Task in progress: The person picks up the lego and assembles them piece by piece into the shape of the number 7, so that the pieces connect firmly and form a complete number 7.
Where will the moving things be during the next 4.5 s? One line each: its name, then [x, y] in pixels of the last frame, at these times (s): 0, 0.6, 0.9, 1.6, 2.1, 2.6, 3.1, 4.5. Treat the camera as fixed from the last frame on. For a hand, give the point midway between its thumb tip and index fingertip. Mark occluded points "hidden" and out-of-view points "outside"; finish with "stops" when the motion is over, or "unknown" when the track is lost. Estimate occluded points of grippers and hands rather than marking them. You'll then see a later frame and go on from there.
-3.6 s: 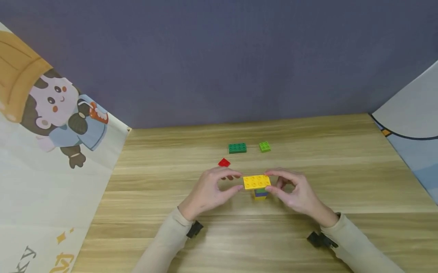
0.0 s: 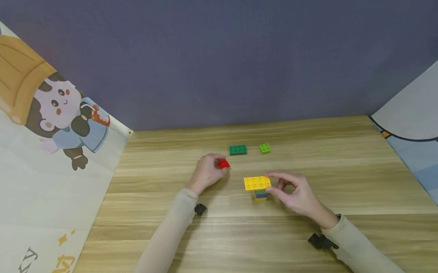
red square lego brick: [224, 164] [227, 161] [226, 163] [228, 170] [231, 176] [234, 173] [238, 179] [239, 180]
left hand: [228, 165] [231, 162] [231, 163] [234, 172] [238, 178] [241, 175] [246, 181] [250, 182]
right hand: [269, 186] [269, 183] [270, 183] [270, 183] [270, 183] [271, 177] [269, 180] [269, 180]

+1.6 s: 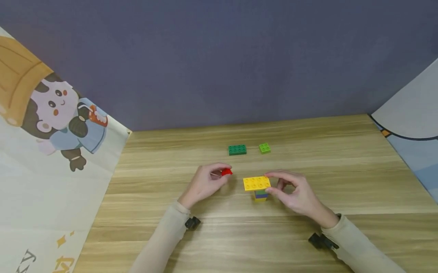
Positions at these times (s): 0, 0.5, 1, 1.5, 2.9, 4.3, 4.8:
red square lego brick: [227, 172] [230, 178] [233, 176] [236, 181] stops
left hand: [233, 173] [237, 180] [240, 177] [245, 183] [249, 184] stops
right hand: [269, 186] [269, 185] [271, 179] [268, 182] [268, 183] [269, 168] [268, 160]

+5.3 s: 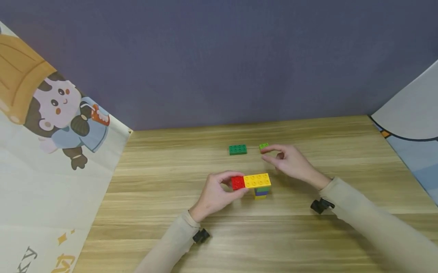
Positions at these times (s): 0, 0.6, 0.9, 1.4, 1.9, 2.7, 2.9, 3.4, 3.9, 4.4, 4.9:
right hand: [263, 156] [257, 151] [254, 150] [248, 149] [247, 148] [245, 148] [245, 148] [245, 149] [245, 150] [245, 152] [252, 149]

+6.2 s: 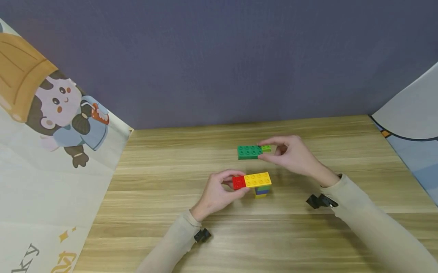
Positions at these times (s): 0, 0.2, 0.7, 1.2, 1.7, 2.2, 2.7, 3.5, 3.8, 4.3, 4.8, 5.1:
dark green long lego brick: [250, 152] [251, 155] [251, 164] [251, 174] [248, 177] stops
left hand: [249, 184] [250, 184] [250, 184] [251, 184] [250, 183] [250, 183] [250, 183] [246, 176] stops
right hand: [261, 153] [264, 156] [264, 165] [264, 175] [260, 179] [259, 180] stops

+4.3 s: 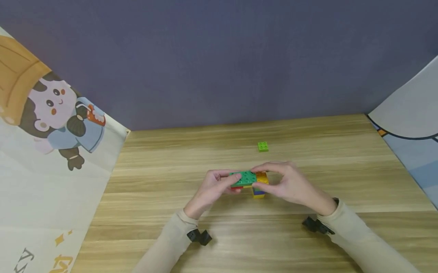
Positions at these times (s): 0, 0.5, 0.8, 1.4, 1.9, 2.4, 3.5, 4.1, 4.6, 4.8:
dark green long lego brick: [244, 179] [245, 178] [245, 179] [245, 179] [244, 180] [246, 175] [247, 170] [245, 175] stops
left hand: [244, 178] [245, 177] [245, 177] [245, 176] [245, 177] [247, 173] [254, 171] [253, 178] [253, 179] [257, 179]
right hand: [254, 182] [254, 182] [254, 183] [254, 182] [254, 183] [255, 178] [258, 173] [259, 179] stops

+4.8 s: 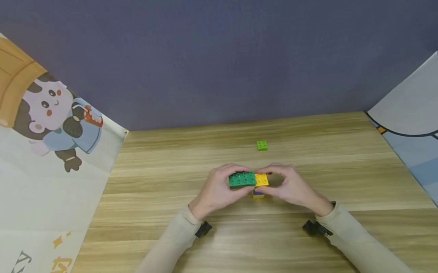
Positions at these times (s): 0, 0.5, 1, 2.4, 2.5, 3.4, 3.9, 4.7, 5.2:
right hand: [258, 184] [258, 184] [261, 179] [269, 141] [269, 140] [267, 141] [265, 144] stops

